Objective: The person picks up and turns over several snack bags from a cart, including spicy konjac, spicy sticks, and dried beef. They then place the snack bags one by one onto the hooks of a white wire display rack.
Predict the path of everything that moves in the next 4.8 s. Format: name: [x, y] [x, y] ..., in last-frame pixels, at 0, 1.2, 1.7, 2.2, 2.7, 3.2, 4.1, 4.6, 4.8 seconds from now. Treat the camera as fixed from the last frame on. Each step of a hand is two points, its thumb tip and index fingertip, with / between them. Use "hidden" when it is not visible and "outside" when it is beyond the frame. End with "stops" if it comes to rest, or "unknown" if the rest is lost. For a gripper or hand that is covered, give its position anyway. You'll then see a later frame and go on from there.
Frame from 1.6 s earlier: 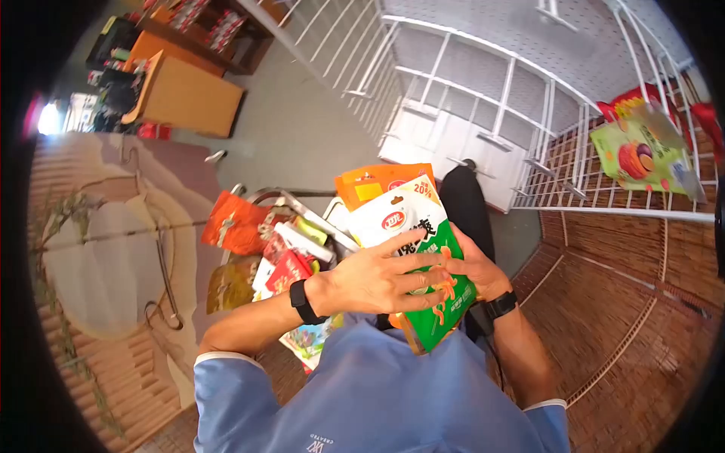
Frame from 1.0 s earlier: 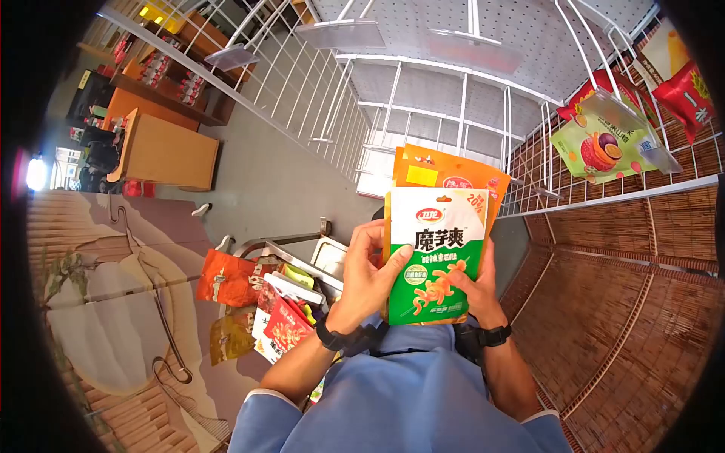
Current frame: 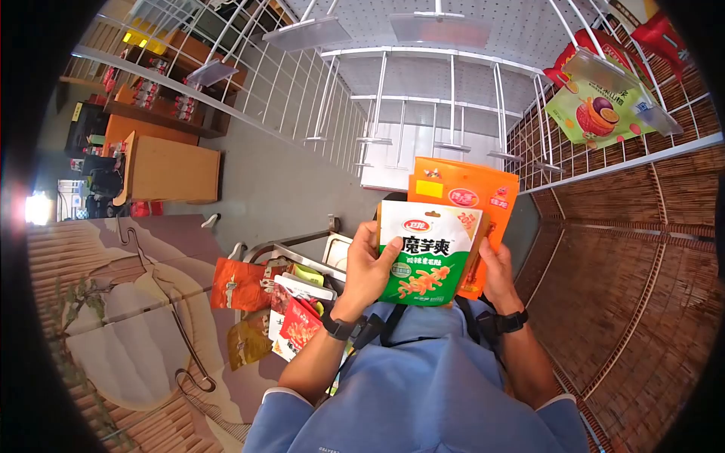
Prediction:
small orange spicy stick packet: [450, 204] hidden hidden hidden hidden hidden hidden [433, 220] [432, 221]
large orange spicy stick packet: [485, 210] [463, 210] [458, 199] stops
left hand: [400, 238]/[393, 227] [401, 239]/[397, 232] [405, 232]/[399, 225] [409, 217]/[403, 212] [409, 216]/[399, 208] [410, 216]/[398, 206] [409, 224]/[395, 207] [416, 256]/[402, 249] [415, 253]/[404, 246]
right hand: [484, 239]/[472, 231] [456, 253]/[455, 244] [453, 249]/[452, 237] [455, 255]/[453, 246] [454, 254]/[453, 244] stops

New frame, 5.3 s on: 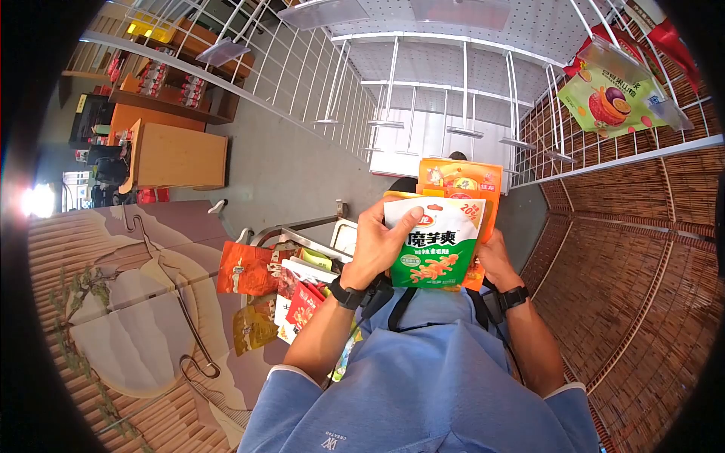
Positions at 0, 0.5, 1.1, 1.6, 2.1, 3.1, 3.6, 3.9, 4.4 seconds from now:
green and white konjac snack bag: [434, 241] [436, 239] [437, 238] [438, 237] [437, 238] [437, 238] [438, 238] [438, 241] [462, 188]
small orange spicy stick packet: hidden hidden hidden hidden hidden hidden hidden [458, 190] [448, 248]
large orange spicy stick packet: [464, 187] [465, 186] [465, 185] [466, 185] [465, 184] [466, 184] [466, 185] [480, 182] [480, 253]
left hand: [421, 211]/[419, 205] [429, 208]/[421, 201] [427, 205]/[416, 203] [428, 207]/[412, 193] [427, 207]/[410, 188] [426, 207]/[408, 183] [425, 206]/[401, 180] [427, 210]/[416, 208] [441, 159]/[419, 153]

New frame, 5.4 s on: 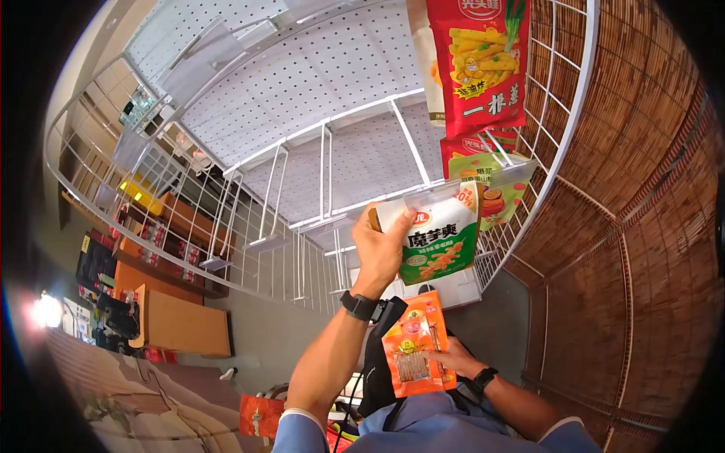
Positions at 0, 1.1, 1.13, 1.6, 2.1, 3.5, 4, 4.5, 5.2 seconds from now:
green and white konjac snack bag: [434, 234] [427, 220] [426, 217] [412, 197] stops
small orange spicy stick packet: [412, 349] [412, 349] [412, 348] [416, 349] [410, 355] [390, 347] [395, 348] [406, 299] [437, 238]
large orange spicy stick packet: [438, 337] [437, 339] [437, 338] [437, 336] [428, 330] [426, 343] [430, 343] [421, 357] [421, 348]
left hand: [410, 211]/[402, 212] [408, 186]/[396, 191] [409, 185]/[397, 190] [396, 278]/[377, 268] [386, 336]/[380, 329] [369, 338]/[367, 336] [376, 337]/[375, 335] [385, 290]/[381, 287] [414, 224]/[409, 222]

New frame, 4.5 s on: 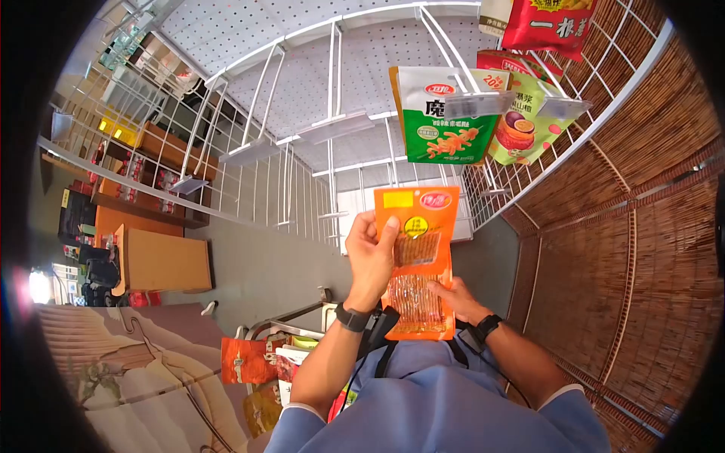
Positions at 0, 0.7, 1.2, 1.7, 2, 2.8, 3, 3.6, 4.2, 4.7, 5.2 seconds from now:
small orange spicy stick packet: [415, 230] [459, 163] [458, 154] [454, 132] [456, 114] stops
large orange spicy stick packet: [419, 298] [418, 286] [417, 285] [417, 285] [417, 282] [415, 283] [416, 283] [416, 284] [409, 268] [364, 181] [370, 180]
left hand: [394, 218]/[388, 214] [442, 141]/[434, 138] [438, 131]/[430, 126] [431, 130]/[411, 118] [396, 222]/[379, 211] [387, 263]/[385, 260] [386, 263]/[385, 261] [387, 263]/[385, 262] [386, 259]/[382, 250] [332, 184]/[324, 168] [339, 178]/[331, 161]
right hand: [429, 283]/[423, 277] [430, 283]/[424, 278] [430, 286]/[424, 279] [430, 285]/[424, 279] [431, 285]/[425, 278] [431, 285]/[425, 279] [432, 285]/[424, 279] [432, 285]/[425, 279] [440, 277]/[427, 275] stops

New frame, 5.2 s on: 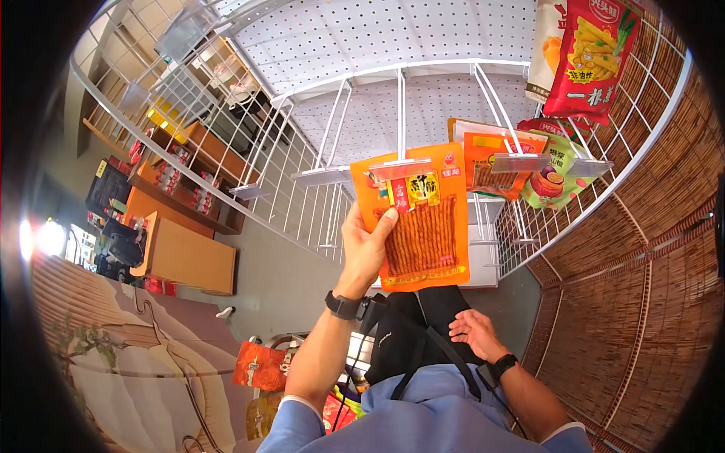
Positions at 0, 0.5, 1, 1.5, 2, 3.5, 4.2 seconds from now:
large orange spicy stick packet: [416, 217] [419, 224] [412, 210] [412, 204] [411, 205] [412, 177] [412, 177]
left hand: [395, 211]/[388, 195] [398, 219]/[392, 200] [389, 204]/[382, 187] [385, 191]/[383, 180] [379, 189]/[384, 184] [337, 362]/[329, 357] [325, 414]/[298, 399]

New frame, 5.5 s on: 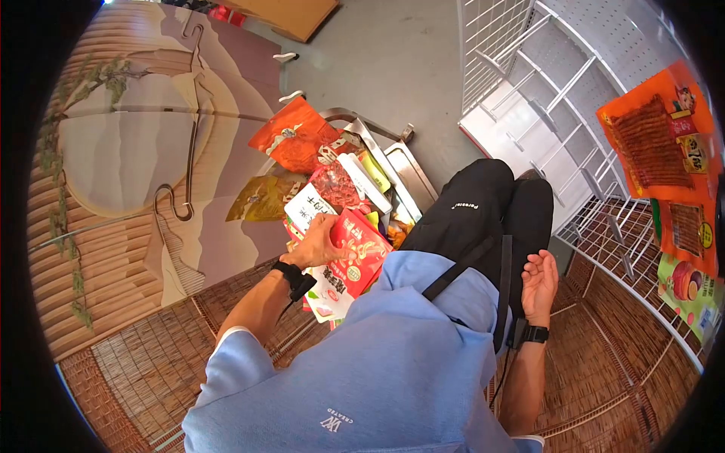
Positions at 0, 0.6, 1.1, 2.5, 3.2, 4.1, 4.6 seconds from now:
red and white konjac bag bunched with a blue-green bag: [349, 258] [348, 264] [329, 259] [485, 225] [500, 213] [505, 211] [505, 209]
left hand: [355, 260]/[339, 218] [358, 263]/[355, 235] [359, 261]/[360, 234] [450, 189]/[441, 160] [478, 204]/[472, 203] [489, 185]/[495, 181] [497, 182]/[495, 176]
right hand: [550, 258]/[542, 252] [552, 259]/[544, 253] [552, 259]/[544, 253] [541, 255]/[531, 239] [547, 254]/[537, 232] [559, 257]/[540, 229] [561, 259]/[542, 228]

